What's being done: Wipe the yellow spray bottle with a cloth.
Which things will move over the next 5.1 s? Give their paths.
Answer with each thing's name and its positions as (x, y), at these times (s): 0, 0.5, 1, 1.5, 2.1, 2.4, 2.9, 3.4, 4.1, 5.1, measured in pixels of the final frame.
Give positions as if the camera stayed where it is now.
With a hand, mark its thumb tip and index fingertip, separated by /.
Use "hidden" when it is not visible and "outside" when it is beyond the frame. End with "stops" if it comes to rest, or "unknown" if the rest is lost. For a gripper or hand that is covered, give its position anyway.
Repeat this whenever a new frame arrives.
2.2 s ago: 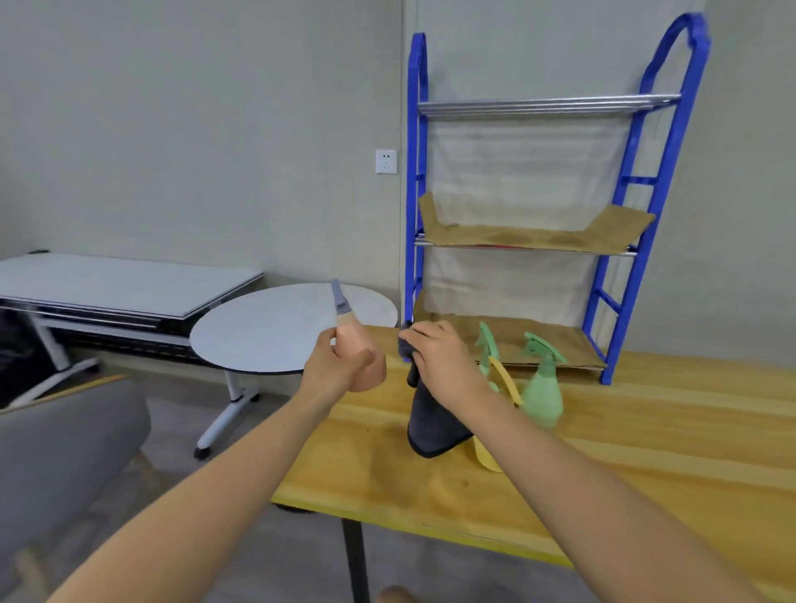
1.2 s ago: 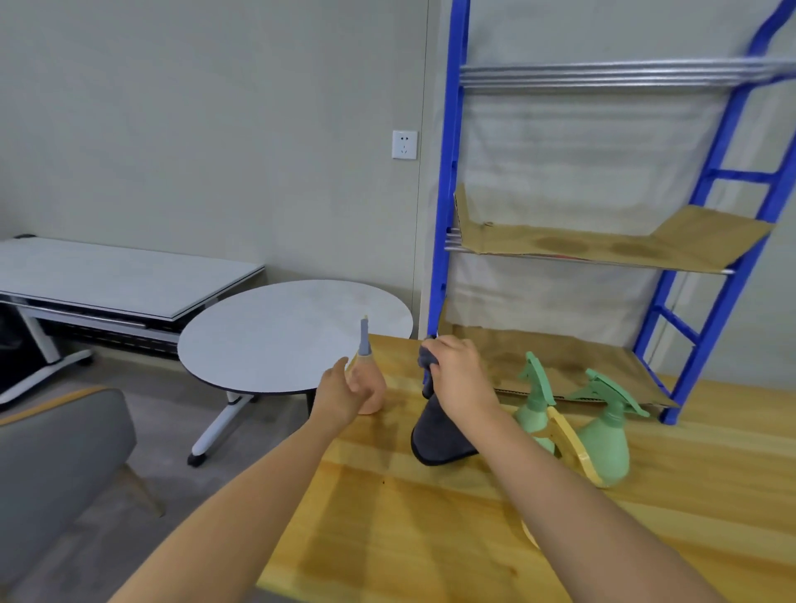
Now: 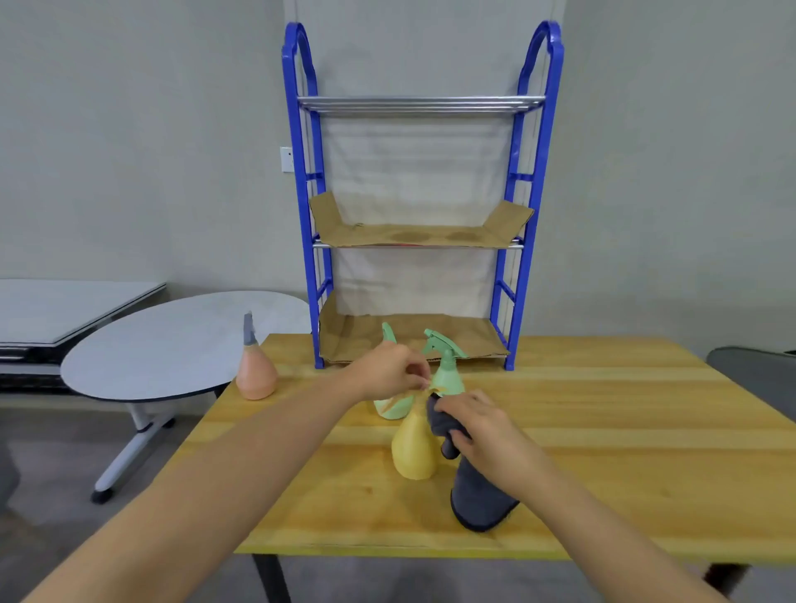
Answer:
yellow spray bottle: (415, 440) (401, 441) (411, 431) (412, 428) (397, 437) (402, 438) (407, 439) (415, 435) (414, 435) (411, 424)
dark grey cloth: (473, 479) (456, 496) (458, 490) (452, 491) (424, 493) (435, 481) (440, 491) (453, 497) (450, 483) (425, 491)
left hand: (426, 382)/(426, 381) (413, 388)/(415, 387) stops
right hand: (459, 431)/(437, 410) (417, 456)/(399, 446) (400, 493)/(394, 487) (399, 476)/(390, 470) (419, 475)/(400, 470) (434, 445)/(408, 426) (431, 473)/(415, 462) (447, 486)/(430, 479) (454, 469)/(437, 456) (421, 479)/(399, 459)

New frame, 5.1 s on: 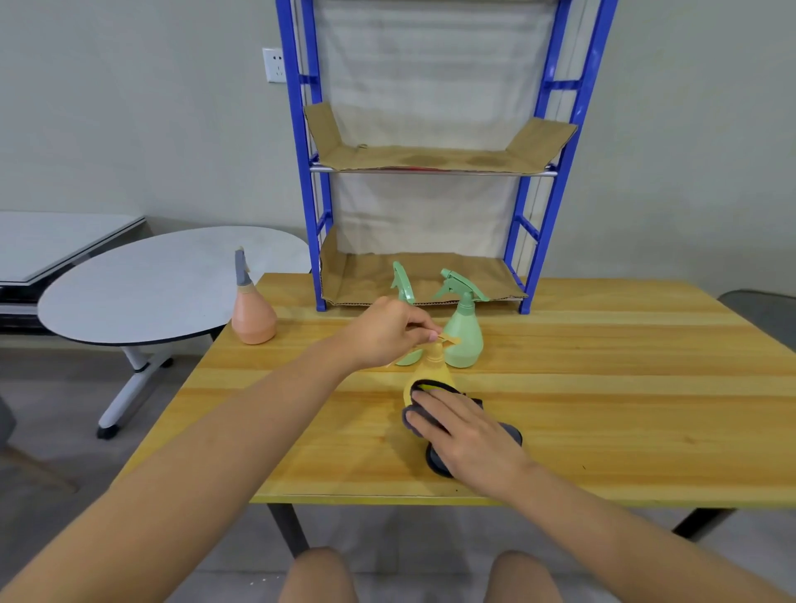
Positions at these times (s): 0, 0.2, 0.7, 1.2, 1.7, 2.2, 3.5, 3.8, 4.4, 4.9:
yellow spray bottle: (429, 373) (427, 373) (423, 368) (425, 381) (413, 391) (427, 343) (416, 388) (420, 385) (425, 386) (427, 388)
dark grey cloth: (445, 441) (440, 438) (447, 437) (469, 435) (447, 437) (417, 433) (435, 429) (449, 424) (462, 387) (467, 390)
left hand: (435, 333)/(439, 330) (434, 333)/(438, 331) (434, 334)/(437, 332) (432, 335)/(436, 333) (429, 325)/(439, 321) (420, 325)/(419, 340) (420, 326)/(423, 341) (422, 327)/(420, 346) (421, 350)/(413, 339) (417, 349)/(411, 347)
right hand: (440, 429)/(417, 409) (433, 426)/(427, 395) (430, 406)/(414, 385) (428, 437)/(411, 425) (442, 389)/(439, 379) (417, 384)/(413, 362) (434, 375)/(431, 351) (441, 374)/(437, 352) (449, 324)/(439, 312) (443, 341)/(427, 328)

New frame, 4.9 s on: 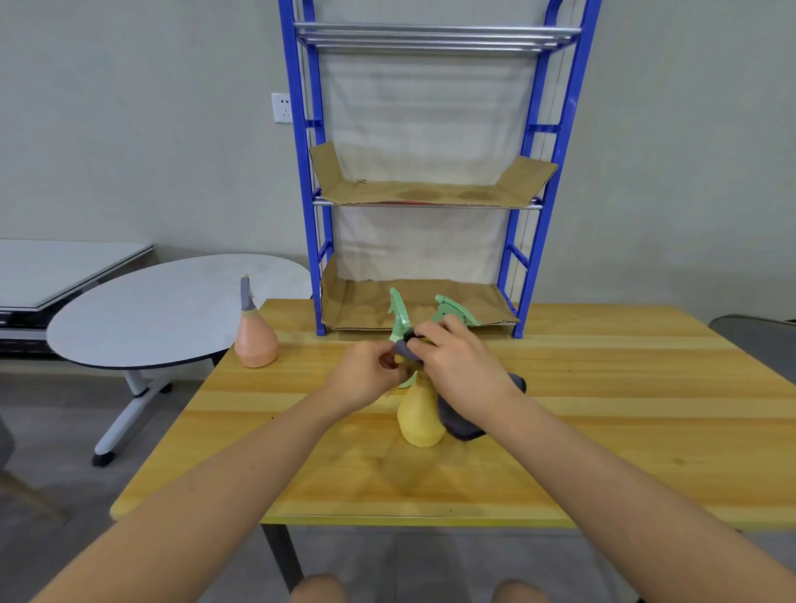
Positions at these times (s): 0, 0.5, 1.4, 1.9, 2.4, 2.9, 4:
yellow spray bottle: (420, 408) (416, 407) (427, 409) (420, 421) (416, 421) (395, 416) (386, 413)
dark grey cloth: (459, 410) (450, 421) (509, 453) (493, 459) (482, 467) (433, 464) (416, 463)
left hand: (411, 371)/(406, 369) (412, 370)/(405, 370) (443, 386)/(423, 364) (411, 394)/(456, 347) (437, 383)/(411, 390) (421, 364)/(393, 372) (415, 368)/(382, 379)
right hand: (436, 363)/(420, 351) (441, 368)/(431, 356) (502, 393)/(498, 406) (489, 399)/(477, 407) (474, 403)/(461, 408) (423, 410)/(408, 393) (413, 421)/(397, 410)

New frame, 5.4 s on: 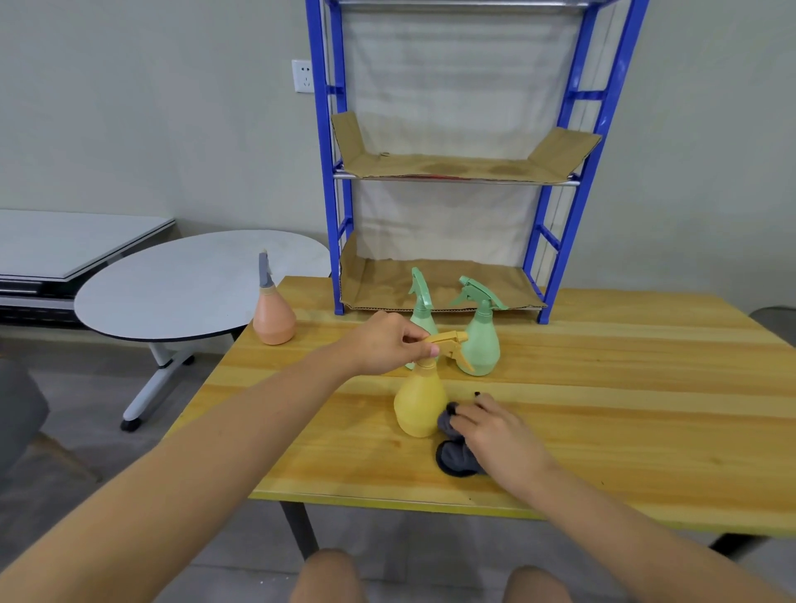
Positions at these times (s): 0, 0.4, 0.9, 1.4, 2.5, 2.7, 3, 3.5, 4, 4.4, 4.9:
yellow spray bottle: (420, 392) (423, 390) (419, 393) (419, 395) (424, 394) (429, 393) (430, 394) (427, 392) (424, 377) (411, 342) (415, 342)
dark grey cloth: (456, 445) (451, 453) (451, 447) (451, 429) (456, 430) (483, 426) (488, 386) (467, 401) (490, 397) (447, 451) (448, 456)
left hand: (436, 348)/(415, 359) (439, 346)/(416, 359) (432, 330)/(424, 354) (423, 343)/(427, 361) (426, 340)/(425, 364) (426, 338)/(435, 359) (424, 406)/(417, 369) (437, 423)/(423, 369) (434, 398)/(416, 363) (432, 359)/(407, 341) (426, 345)/(422, 343)
right hand: (469, 436)/(457, 430) (440, 449)/(424, 445) (456, 402)/(444, 383) (458, 379)/(447, 363) (465, 380)/(456, 359) (489, 377)/(481, 353) (481, 331)/(468, 315) (465, 345)/(447, 334) (487, 346)/(472, 329) (452, 403)/(444, 380) (461, 405)/(451, 381)

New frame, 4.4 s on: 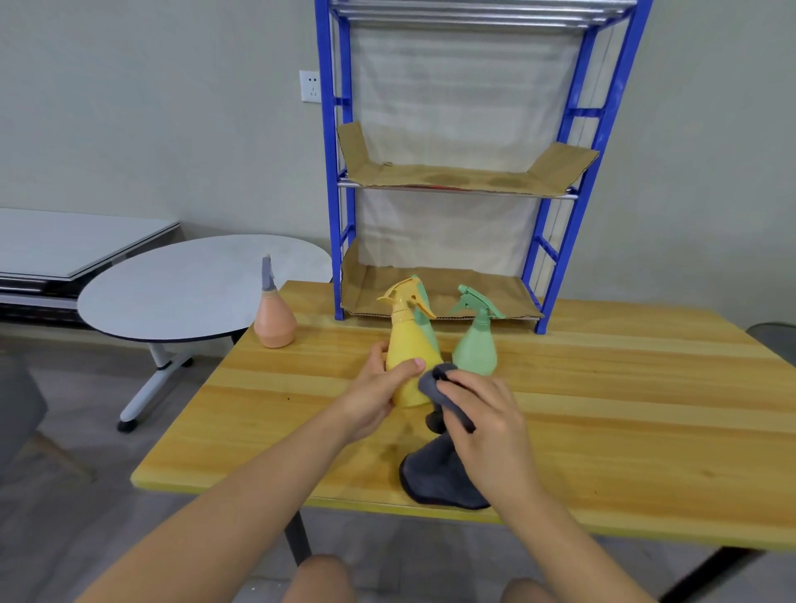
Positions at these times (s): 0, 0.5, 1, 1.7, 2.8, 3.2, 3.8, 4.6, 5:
yellow spray bottle: (409, 348) (413, 348) (411, 351) (413, 346) (406, 346) (400, 354) (404, 351) (400, 376) (392, 367)
dark grey cloth: (442, 456) (443, 461) (458, 446) (452, 450) (448, 458) (448, 456) (451, 453) (443, 445) (435, 440)
left hand: (430, 365)/(406, 347) (424, 351)/(420, 349) (425, 358)/(420, 346) (420, 354)/(422, 356) (410, 349)/(412, 343) (426, 352)/(396, 347) (422, 351)/(404, 348) (391, 345)/(404, 363) (384, 337)/(393, 354)
right hand: (448, 409)/(440, 386) (457, 411)/(448, 387) (462, 404)/(451, 380) (446, 417)/(434, 394) (456, 406)/(446, 384) (458, 403)/(449, 379) (456, 411)/(443, 393) (452, 389)/(446, 366) (440, 380)/(434, 358)

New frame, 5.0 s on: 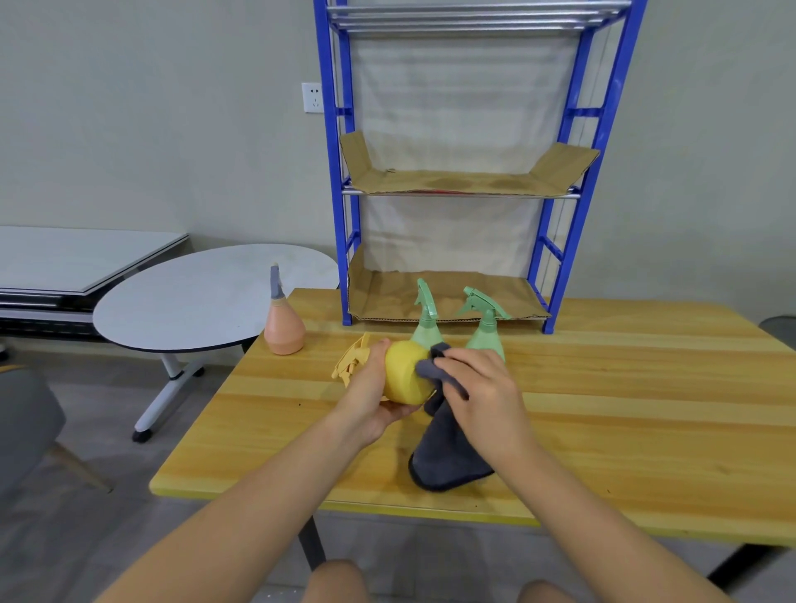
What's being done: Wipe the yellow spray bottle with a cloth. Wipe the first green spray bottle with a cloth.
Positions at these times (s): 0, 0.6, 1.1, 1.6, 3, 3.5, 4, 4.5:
yellow spray bottle: (400, 370) (354, 351) (350, 320) stops
green spray bottle: (427, 331) (427, 331) (427, 331) (427, 331) (431, 402) (436, 385) (435, 391) (436, 384)
dark grey cloth: (445, 441) (439, 434) (423, 416) (453, 409) (464, 445) (447, 448) (436, 439) (452, 430)
left hand: (392, 340)/(401, 357) (377, 351)/(347, 342) (361, 333)/(334, 314) (390, 312)/(401, 291) (450, 346)/(446, 351) stops
right hand: (449, 381)/(441, 360) (431, 389)/(420, 374) (416, 376)/(407, 359) (447, 364)/(437, 361) (452, 400)/(437, 389) (433, 428)/(419, 414) (435, 452)/(429, 423) (433, 427)/(417, 410)

